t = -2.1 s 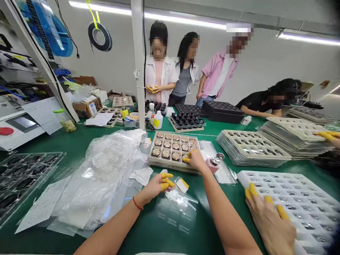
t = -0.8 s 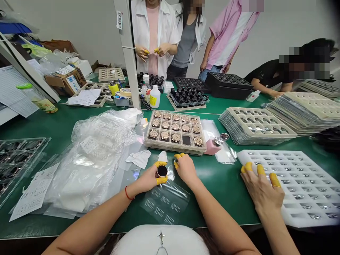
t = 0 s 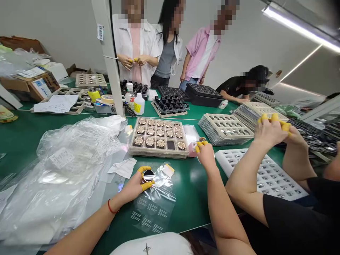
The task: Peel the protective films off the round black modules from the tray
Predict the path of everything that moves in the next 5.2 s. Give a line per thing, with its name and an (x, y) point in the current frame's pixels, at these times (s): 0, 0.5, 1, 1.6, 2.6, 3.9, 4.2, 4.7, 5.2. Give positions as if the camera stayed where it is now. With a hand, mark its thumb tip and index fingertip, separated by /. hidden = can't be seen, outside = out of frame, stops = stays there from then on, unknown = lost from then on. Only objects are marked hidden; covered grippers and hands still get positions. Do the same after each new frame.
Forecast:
round black module with rose-gold back: (148, 176) (144, 172) (142, 171) (145, 171) (132, 159) (141, 166) (143, 171) stops
small white cleaning wipe: (201, 142) (142, 170) (141, 172) hidden (158, 162) stops
clear plastic sheet of printed films: (153, 210) (153, 210) (153, 210) (153, 210) (149, 179) (151, 195) stops
left hand: (154, 181)/(152, 169) (152, 179)/(150, 167) (151, 178)/(150, 166) (152, 178)/(149, 165) (141, 163)/(135, 154) (146, 173)/(144, 160) (149, 178)/(149, 164) stops
right hand: (200, 145)/(198, 143) (149, 175)/(141, 172) (148, 176)/(139, 174) (154, 169)/(145, 167) (158, 168)/(156, 156) (163, 160)/(163, 162) (147, 166)/(149, 169) stops

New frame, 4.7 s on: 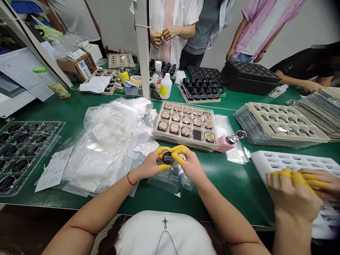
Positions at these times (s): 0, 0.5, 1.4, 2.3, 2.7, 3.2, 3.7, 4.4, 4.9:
round black module with rose-gold back: (168, 158) (168, 158) (170, 159) (170, 160) (172, 161) (186, 150) (198, 133) stops
round black module with rose-gold back: (186, 132) (186, 132) (186, 132) (186, 132) (186, 132) (186, 132) (186, 132) (169, 161) (170, 162)
small white and yellow card: hidden hidden (190, 159) (173, 163) (182, 164) (190, 163) (198, 161) stops
right hand: (172, 154)/(173, 157) (173, 154)/(173, 157) (194, 163)/(194, 160) (181, 164)/(174, 164) (189, 164)/(184, 160) (186, 146)/(185, 139) (189, 131)/(190, 130) (175, 161)/(171, 159) (187, 160)/(184, 159)

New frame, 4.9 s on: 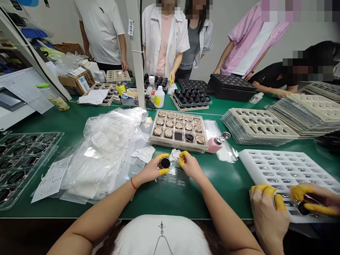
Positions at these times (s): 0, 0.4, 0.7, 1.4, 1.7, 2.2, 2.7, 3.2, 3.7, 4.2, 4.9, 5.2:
small white and yellow card: (189, 159) (189, 159) (189, 159) (189, 159) (189, 159) (189, 159) (189, 159) (189, 159) (189, 159) (187, 160) (166, 161) (168, 154)
right hand: (181, 161)/(179, 161) (174, 155)/(173, 154) (165, 163)/(160, 164) (175, 152)/(173, 148) (179, 159)/(176, 159) (172, 157)/(173, 159) (169, 157)/(168, 158) (169, 157)/(168, 159) (170, 157)/(169, 157) (189, 165)/(191, 162) (170, 165)/(167, 163) (172, 156)/(170, 156)

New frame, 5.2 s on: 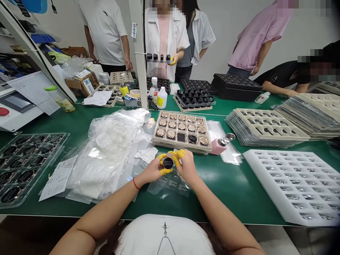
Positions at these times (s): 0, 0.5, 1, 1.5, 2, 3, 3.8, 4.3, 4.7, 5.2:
round black module with rose-gold back: (168, 163) (165, 162) (165, 163) (168, 162) (181, 136) stops
round black module with rose-gold back: (171, 135) (171, 135) (171, 135) (171, 135) (171, 135) (166, 166) (167, 161) (165, 161) (167, 159) (165, 157)
small white cleaning wipe: (179, 154) (179, 154) (179, 154) (179, 154) (179, 154) hidden (173, 154) (161, 159) (173, 148) (177, 149)
small white and yellow card: (171, 155) (173, 154) (175, 153) (187, 159) (190, 159) stops
left hand: (173, 170)/(172, 157) (173, 173)/(172, 158) (172, 171)/(171, 157) (173, 170)/(171, 158) (170, 165)/(168, 151) (173, 174)/(173, 155) (170, 168)/(170, 157) (169, 169)/(170, 157) (170, 166)/(168, 155) (168, 162)/(167, 152)
right hand: (175, 157)/(173, 157) (174, 167)/(168, 162) (174, 162)/(169, 159) (188, 157)/(186, 154) (183, 133)/(181, 133) (169, 163)/(167, 163) (173, 159)/(171, 159) (166, 164)/(162, 164) (174, 153)/(172, 151) (172, 160)/(170, 160)

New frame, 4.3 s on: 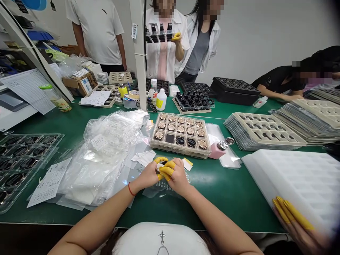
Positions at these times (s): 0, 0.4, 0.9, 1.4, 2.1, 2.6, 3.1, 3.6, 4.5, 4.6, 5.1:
small white cleaning wipe: (159, 167) (172, 154) (176, 157) stops
small white and yellow card: (188, 164) (188, 164) (188, 164) (188, 164) (188, 164) (188, 164) (188, 164) (188, 164) (188, 164) (186, 164) (166, 170)
left hand: (168, 175)/(168, 162) (169, 171)/(167, 159) (167, 168)/(165, 156) (170, 174)/(170, 161) stops
right hand: (164, 169)/(160, 169) (172, 158)/(171, 155) (170, 165)/(168, 165) (174, 163)/(173, 165) (173, 167)/(171, 166) (173, 167)/(171, 166) (173, 166)/(171, 167) (172, 165)/(171, 167) (182, 165)/(181, 161) (186, 166)/(188, 162) (170, 171)/(167, 170)

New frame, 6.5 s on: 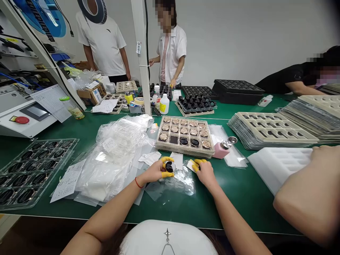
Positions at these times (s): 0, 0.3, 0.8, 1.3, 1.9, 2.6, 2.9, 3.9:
round black module with rose-gold back: (169, 166) (169, 164) (173, 138) stops
round black module with rose-gold back: (164, 137) (164, 137) (164, 137) (167, 137) (167, 164) (168, 166) (168, 165) (166, 163)
small white cleaning wipe: (177, 159) (177, 159) (177, 159) (177, 159) (177, 159) (177, 159) (177, 161) (170, 162)
left hand: (174, 176)/(174, 163) (174, 174)/(175, 158) (167, 169)/(170, 159) (164, 160)/(166, 159) (173, 178)/(174, 159) (174, 174)/(174, 163) (173, 172)/(171, 160) (171, 168)/(170, 158)
right hand: (194, 163)/(194, 160) (172, 159)/(170, 151) (165, 136)/(166, 136) (163, 139)/(163, 138) (170, 164)/(169, 161) (172, 165)/(169, 165) (181, 154)/(179, 153) (169, 162)/(165, 162)

